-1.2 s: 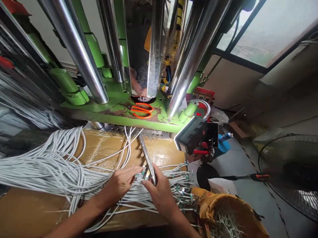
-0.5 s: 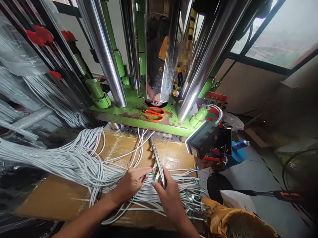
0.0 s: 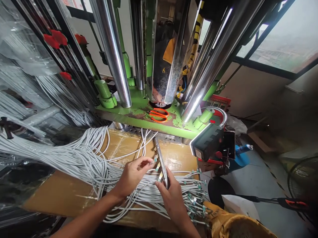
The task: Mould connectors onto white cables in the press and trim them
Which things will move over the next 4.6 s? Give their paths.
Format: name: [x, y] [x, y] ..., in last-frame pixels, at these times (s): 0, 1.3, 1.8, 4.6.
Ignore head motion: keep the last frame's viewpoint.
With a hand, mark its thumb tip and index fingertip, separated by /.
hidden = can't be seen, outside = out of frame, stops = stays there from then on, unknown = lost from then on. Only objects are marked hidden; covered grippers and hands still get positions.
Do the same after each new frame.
metal fixture bar with pins: [161, 162] [166, 165] [168, 166] [172, 179]
small bunch of white cables with moulded plugs: [144, 143] [144, 143] [144, 143] [148, 137]
left hand: [152, 165]/[153, 162] [154, 157]/[157, 153] [155, 158]/[160, 157] [147, 141]/[145, 147]
right hand: [158, 181]/[162, 166] [164, 184]/[167, 168] [165, 184]/[169, 170] unknown

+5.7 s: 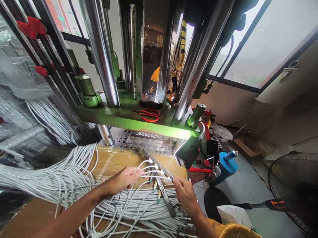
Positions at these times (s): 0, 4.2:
small bunch of white cables with green ends: [137, 192] [143, 156]
left hand: [143, 171]/[146, 180] [143, 137]/[145, 138]
right hand: [174, 179]/[173, 189] [156, 141]/[152, 137]

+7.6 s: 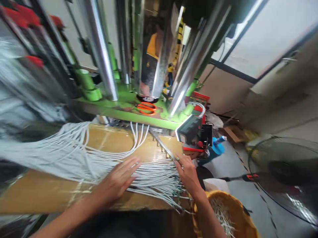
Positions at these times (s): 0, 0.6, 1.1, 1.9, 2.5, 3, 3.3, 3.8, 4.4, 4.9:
metal fixture bar with pins: [163, 145] [163, 145] [163, 145] [163, 145] [161, 140] [157, 151] [151, 156] [151, 155] [152, 157] [153, 157]
small bunch of white cables with green ends: hidden hidden [139, 159] [140, 190] [123, 183] [126, 183] [136, 185] [137, 180] [129, 170] [133, 171]
right hand: [180, 163]/[178, 155] [157, 156]/[154, 147] [174, 168]/[172, 158] [153, 177]/[152, 181] [166, 153]/[166, 146] [162, 164]/[159, 159] [153, 174]/[154, 160] [155, 173]/[156, 160] [149, 177]/[155, 160] [150, 176]/[155, 160]

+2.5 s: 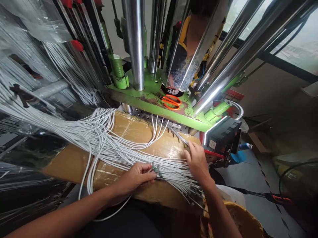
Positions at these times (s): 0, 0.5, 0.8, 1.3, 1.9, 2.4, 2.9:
metal fixture bar with pins: [180, 138] [176, 148] [169, 152] stops
small bunch of white cables with green ends: [142, 175] [144, 175] [153, 179] [154, 174] [148, 163] [151, 164] [153, 159]
left hand: [159, 175]/[154, 182] [157, 175]/[162, 175] [162, 178]/[169, 178] [161, 175]/[170, 177] [163, 163]/[160, 163] [160, 164]/[162, 170] [166, 160]/[161, 166]
right hand: [185, 152]/[184, 144] [179, 163]/[176, 157] [170, 171]/[171, 157] [171, 171]/[172, 157] [165, 173]/[172, 157] stops

